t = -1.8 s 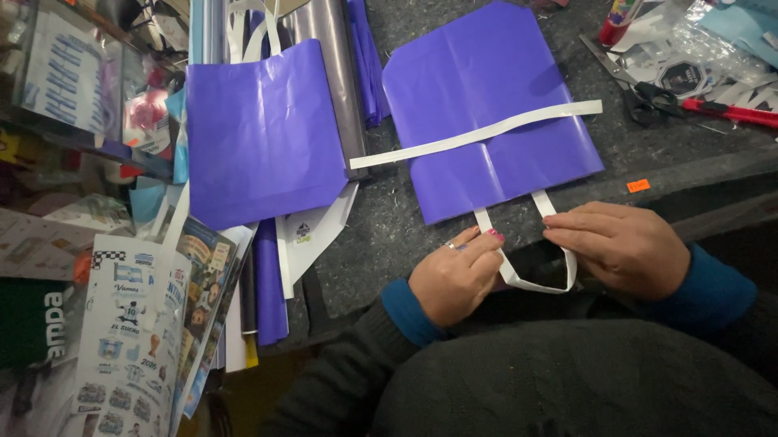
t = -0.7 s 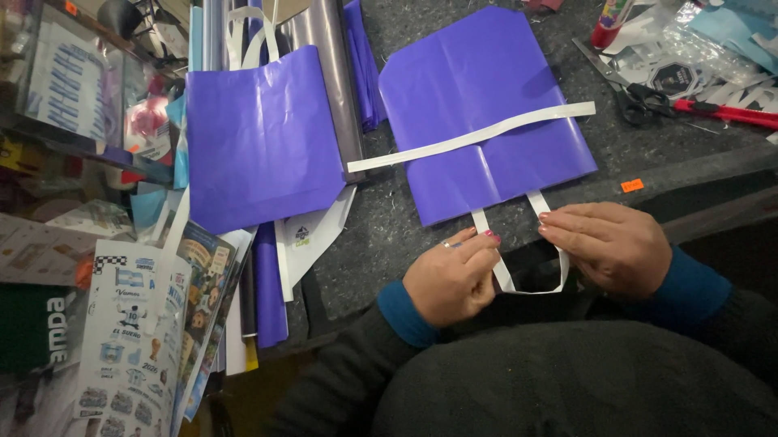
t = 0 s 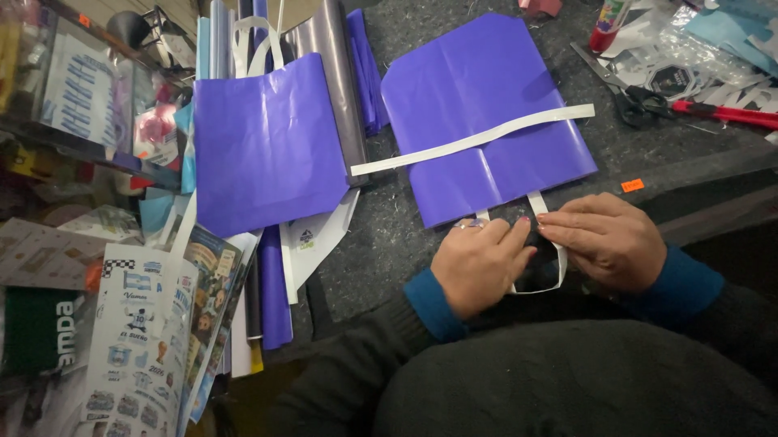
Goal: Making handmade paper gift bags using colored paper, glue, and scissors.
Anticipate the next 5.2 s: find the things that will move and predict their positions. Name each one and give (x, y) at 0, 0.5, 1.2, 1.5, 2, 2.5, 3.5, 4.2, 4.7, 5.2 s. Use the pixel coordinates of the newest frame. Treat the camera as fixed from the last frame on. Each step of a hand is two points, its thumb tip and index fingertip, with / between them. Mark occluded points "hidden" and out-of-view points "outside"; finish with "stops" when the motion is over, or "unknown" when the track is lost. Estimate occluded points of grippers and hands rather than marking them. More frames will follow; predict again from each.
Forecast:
white paper handle strip, creased: (535, 291) (534, 301) (539, 309) (535, 317) (541, 320) (540, 324) stops
glue bottle with red tip: (611, 17) (611, 17) (602, 12) (567, 17) (518, 47) (548, 2) (480, 193) (466, 209) (466, 215) (470, 197)
red glue cap: (601, 40) (601, 40) (593, 42) (573, 40) (544, 36) (549, 39) (526, 66) stops
left hand: (532, 254)/(526, 226) (522, 269)/(516, 241) (480, 297)/(497, 259) (487, 286)/(499, 264) (487, 282)/(498, 265) (484, 285)/(494, 268) stops
right hand: (557, 245)/(541, 227) (582, 257)/(541, 227) (595, 50)/(624, 1) (579, 33)/outside (533, 49)/(538, 20) (548, 20)/(557, 2) (488, 206)/(483, 194) (471, 227)/(468, 213) (469, 230)/(468, 218) (479, 208)/(471, 194)

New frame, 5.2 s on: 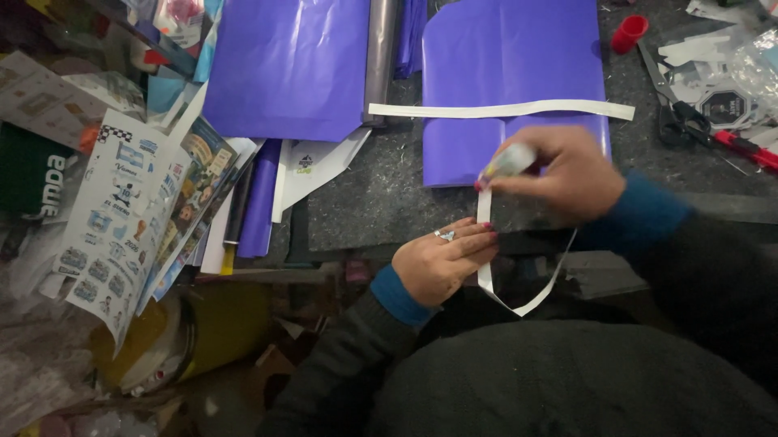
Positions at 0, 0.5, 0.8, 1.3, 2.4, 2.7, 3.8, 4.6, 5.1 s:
white paper handle strip, creased: (519, 313) (518, 315) (514, 317) (513, 318) (516, 294) stops
glue bottle with red tip: (506, 164) (553, 123) (557, 166) (561, 165) (552, 187) (552, 187) (549, 193) (541, 195) (531, 195)
left hand: (477, 263)/(493, 249) (479, 261)/(493, 249) (476, 262)/(490, 248) (481, 263)/(495, 251) (474, 237)/(493, 222) stops
right hand: (505, 181)/(502, 164) (557, 142)/(559, 112) (544, 184)/(549, 162) (549, 182)/(546, 165) (545, 193)/(544, 174) (546, 194)/(544, 173) (550, 201)/(548, 181) (541, 206)/(508, 169) (535, 204)/(514, 181)

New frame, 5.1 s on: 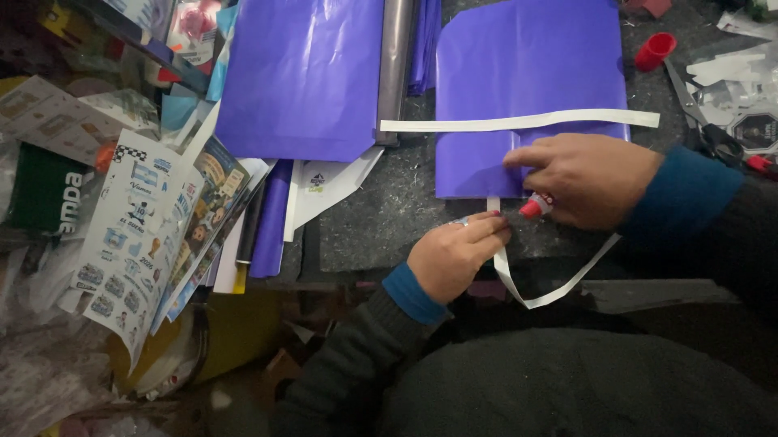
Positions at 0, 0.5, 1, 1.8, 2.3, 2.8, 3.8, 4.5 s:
glue bottle with red tip: (541, 204) (533, 198) (529, 207) (531, 202) (533, 199) (558, 163) (736, 153) (563, 254)
purple paper bag: (531, 97) (532, 96) (536, 97) (535, 99) (536, 97) (547, 99) stops
left hand: (489, 245)/(506, 231) (491, 247)/(508, 233) (491, 247)/(508, 235) (489, 254)/(510, 238) (478, 219)/(494, 198) (489, 213)/(504, 181) (488, 204)/(500, 187) (484, 203)/(494, 175)
right hand: (546, 213)/(524, 191) (535, 206)/(500, 182) (531, 212)/(483, 186) (534, 214)/(485, 187) (538, 213)/(487, 187) (559, 188)/(520, 165) (698, 176)/(669, 153) (550, 270)/(540, 245)

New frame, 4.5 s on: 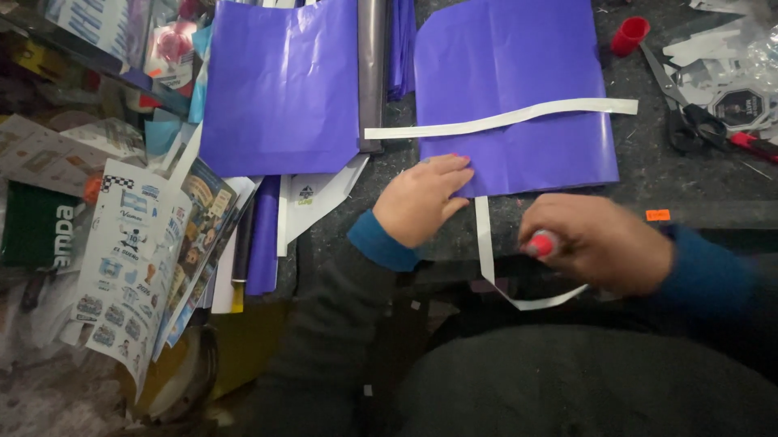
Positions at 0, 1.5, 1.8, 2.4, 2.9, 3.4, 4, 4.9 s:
white paper handle strip, creased: (528, 305) (528, 305) (569, 299) (547, 286) (547, 284) (543, 294) (561, 280) (568, 276)
glue bottle with red tip: (545, 244) (706, 278) (703, 282) (679, 259) (629, 216) (598, 224) (621, 210) (584, 182)
left hand: (463, 200)/(471, 171) (483, 241)/(505, 218) (608, 327)/(588, 292) (587, 232)/(585, 229) (565, 226)/(565, 226) (539, 247)/(548, 228) (554, 280)/(568, 240) (556, 288)/(568, 247)
right hand: (534, 261)/(521, 237) (665, 289)/(662, 283) (659, 286)/(647, 275) (631, 270)/(619, 248) (587, 233)/(591, 226) (567, 242)/(578, 232) (611, 228)/(621, 190) (557, 200)/(579, 188)

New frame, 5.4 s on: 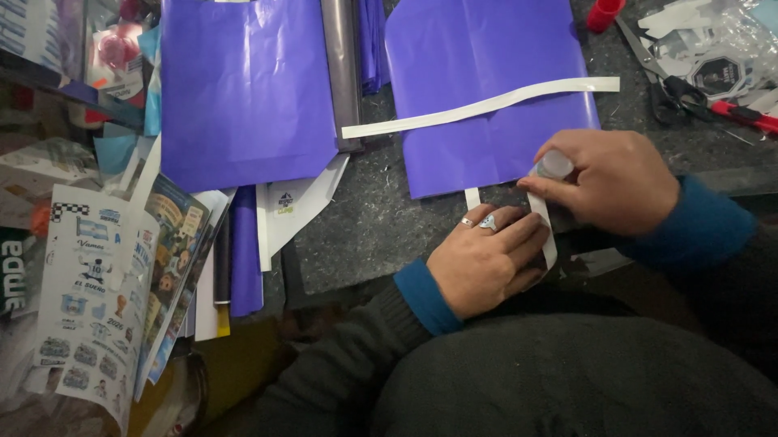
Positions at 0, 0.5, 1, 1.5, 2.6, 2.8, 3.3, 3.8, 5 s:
glue bottle with red tip: (553, 168) (559, 175) (559, 175) (561, 169) (671, 83) outside outside outside outside
right hand: (526, 187)/(542, 170) (530, 192)/(548, 177) (533, 196)/(548, 182) (533, 189)/(550, 172) (656, 84)/(660, 79) (669, 1)/(676, 1) outside (635, 86)/(663, 80) (646, 200)/(643, 175)

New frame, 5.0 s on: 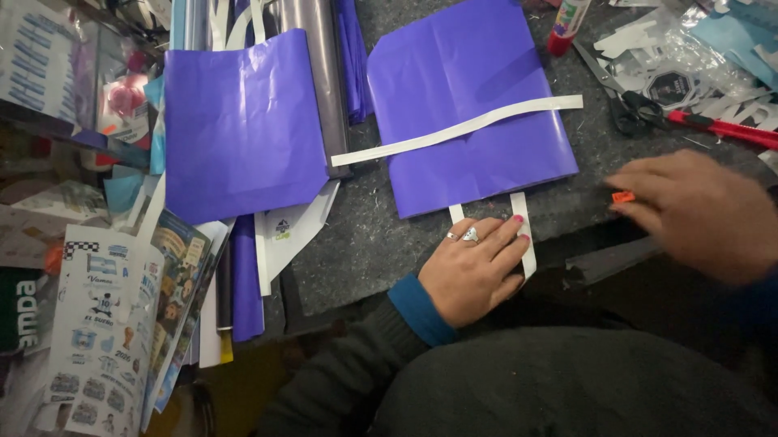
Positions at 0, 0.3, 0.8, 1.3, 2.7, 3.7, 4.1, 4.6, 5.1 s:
white paper handle strip, creased: (529, 268) (529, 268) (529, 270) (529, 268) (519, 301) (525, 299) (534, 300) (526, 293) (522, 294)
clear ruler with orange price sticker: (650, 192) (662, 193) (703, 152) (686, 116) stops
purple paper bag: (468, 106) (468, 106) (468, 106) (468, 106) (468, 106) (468, 106) (468, 106) (484, 108) (483, 109)
left hand: (516, 279)/(524, 239) (516, 282)/(524, 239) (516, 283)/(525, 242) (516, 281)/(524, 239) (525, 278)/(537, 261) (532, 277)/(538, 259) (542, 276)/(555, 256) (488, 195)/(519, 174) (500, 188)/(528, 173)
right hand: (616, 207)/(611, 183) (637, 217)/(621, 185) (667, 165)/(660, 156) (578, 225)/(574, 223) (544, 250)/(544, 238) (554, 257)/(557, 268) (557, 239)/(556, 264) (554, 229)/(559, 253) (550, 222)/(559, 245)

